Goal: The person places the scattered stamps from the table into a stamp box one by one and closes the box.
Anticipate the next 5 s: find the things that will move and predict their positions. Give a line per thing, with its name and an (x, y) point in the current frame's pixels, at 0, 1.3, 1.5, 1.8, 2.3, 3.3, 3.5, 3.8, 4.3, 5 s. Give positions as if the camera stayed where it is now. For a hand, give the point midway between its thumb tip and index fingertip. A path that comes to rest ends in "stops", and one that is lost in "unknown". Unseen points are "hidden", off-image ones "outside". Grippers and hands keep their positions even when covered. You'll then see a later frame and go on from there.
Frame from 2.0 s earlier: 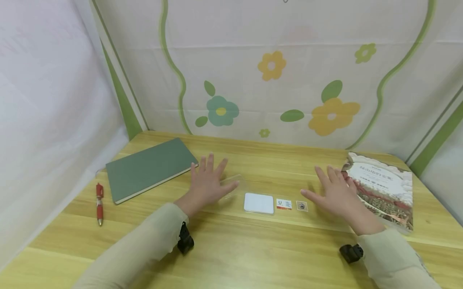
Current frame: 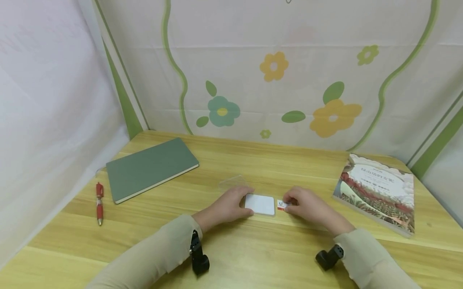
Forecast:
white stamp with red stripe: (284, 205) (285, 204) (285, 204) (284, 204) (284, 203) (260, 201) (256, 201) (254, 202) stops
right hand: (285, 207) (285, 206) (285, 206) (284, 205) (286, 200) (262, 198) (258, 199) (256, 199) (254, 202) (253, 202)

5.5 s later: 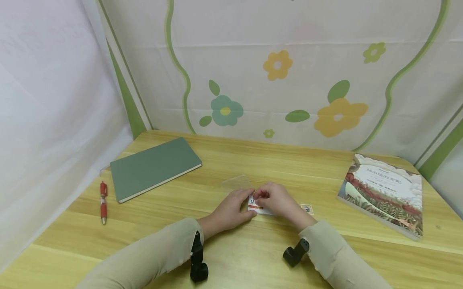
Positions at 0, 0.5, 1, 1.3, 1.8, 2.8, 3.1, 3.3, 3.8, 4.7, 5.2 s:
right hand: (256, 203) (257, 202) (257, 202) (261, 198) (281, 194) (310, 205) (308, 208) (307, 211) (307, 211) (309, 211) (306, 208)

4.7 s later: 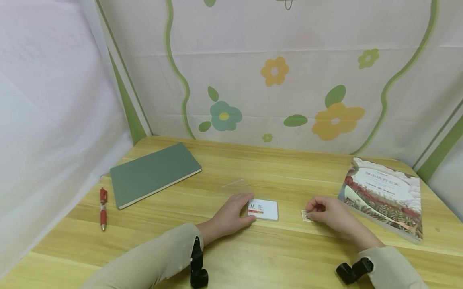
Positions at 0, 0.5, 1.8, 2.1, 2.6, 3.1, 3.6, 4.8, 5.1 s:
small brown picture stamp: (307, 215) (304, 213) (277, 207) (273, 208) (271, 208) stops
right hand: (308, 214) (306, 211) (279, 205) (275, 207) (272, 207) (272, 209) (272, 209) (269, 187) (259, 186)

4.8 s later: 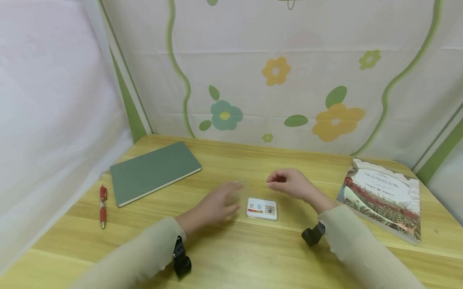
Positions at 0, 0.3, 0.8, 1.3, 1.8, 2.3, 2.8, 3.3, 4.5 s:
clear plastic box lid: (236, 188) (236, 188) (236, 190) (237, 190) (238, 190) (242, 190) (251, 191) (258, 197) (262, 208)
left hand: (241, 197) (227, 192) (228, 192) (230, 192) (232, 191) (237, 190) (243, 191) (249, 195) (257, 207)
right hand: (269, 186) (259, 186) (248, 188) (245, 187) (244, 189) (249, 188) (257, 191) (265, 199) (270, 212)

